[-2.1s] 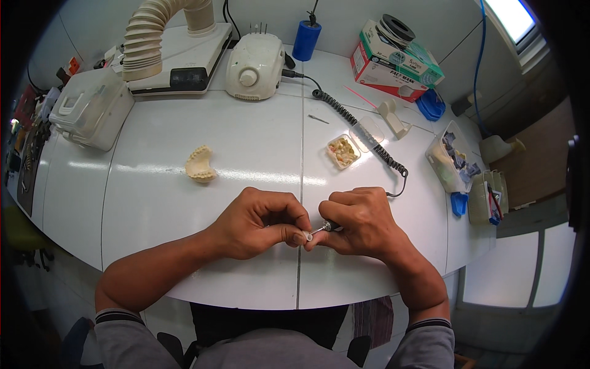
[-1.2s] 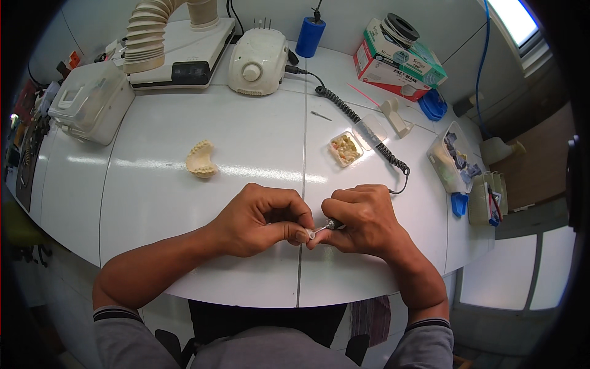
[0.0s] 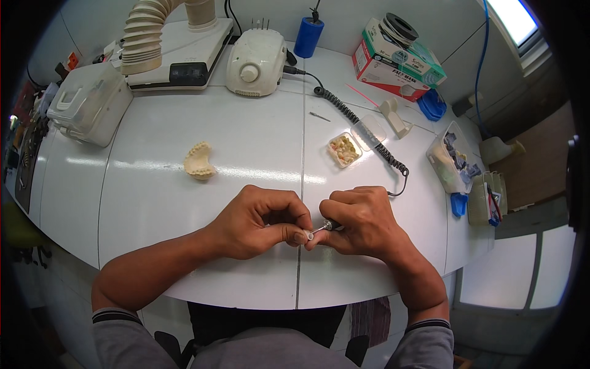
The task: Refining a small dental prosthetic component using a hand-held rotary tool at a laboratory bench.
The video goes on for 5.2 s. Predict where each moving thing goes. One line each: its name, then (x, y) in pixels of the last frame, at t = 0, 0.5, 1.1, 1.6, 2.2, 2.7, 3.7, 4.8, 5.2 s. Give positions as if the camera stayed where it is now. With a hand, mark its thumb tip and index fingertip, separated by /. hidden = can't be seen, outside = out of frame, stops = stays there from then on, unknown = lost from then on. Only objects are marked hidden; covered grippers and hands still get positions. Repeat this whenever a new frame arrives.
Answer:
small white dental prosthetic: (309, 235) (309, 236) (295, 199) (291, 199) (279, 200) (279, 203) (272, 196) (275, 204) (275, 206)
corded rotary handpiece: (332, 224) (331, 225) (330, 201) (322, 199) (310, 202) (302, 203) (304, 200) (301, 204) (302, 205)
left hand: (302, 236)/(304, 232) (302, 237)/(304, 232) (291, 203)/(290, 196) (288, 203)/(286, 195) (278, 205)/(277, 194) (279, 211)/(278, 199) (275, 207)/(271, 187) (279, 214)/(275, 194) (276, 214)/(276, 198)
right hand: (303, 247)/(341, 223) (301, 247)/(340, 225) (306, 217)/(338, 205) (328, 206)/(335, 199) (326, 216)/(333, 211) (321, 221)/(326, 213) (320, 215)/(325, 208) (317, 217)/(323, 211) (317, 219)/(323, 211)

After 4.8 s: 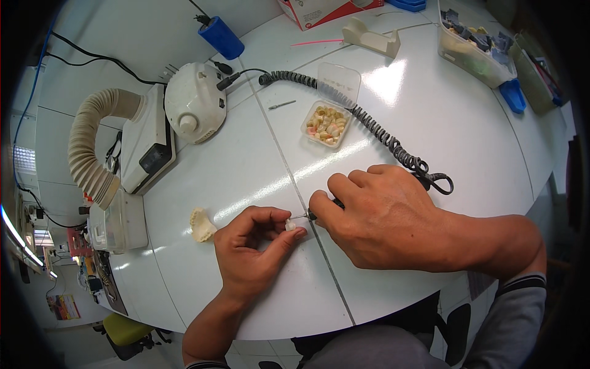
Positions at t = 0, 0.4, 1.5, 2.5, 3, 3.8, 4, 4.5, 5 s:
left hand: (300, 233)/(286, 215) (298, 234)/(288, 219) (288, 227)/(277, 211) (293, 233)/(282, 219) (296, 234)/(287, 218) (291, 232)/(284, 219) (285, 226)/(279, 219) (280, 224)/(278, 215) (280, 224)/(282, 212)

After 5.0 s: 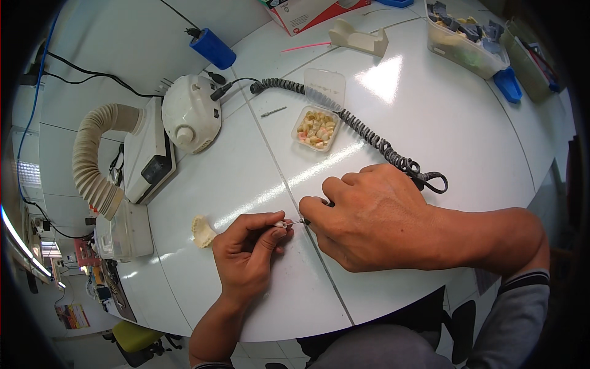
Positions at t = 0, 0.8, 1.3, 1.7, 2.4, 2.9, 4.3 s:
small white dental prosthetic: (280, 224) (283, 224) (283, 226) (284, 227) (268, 220) (255, 217) (276, 223)
left hand: (278, 228)/(279, 216) (286, 233)/(280, 216) (286, 234)/(281, 217) (287, 235)/(281, 219) (270, 226)/(269, 211) (258, 219)/(257, 204) (278, 230)/(275, 211)

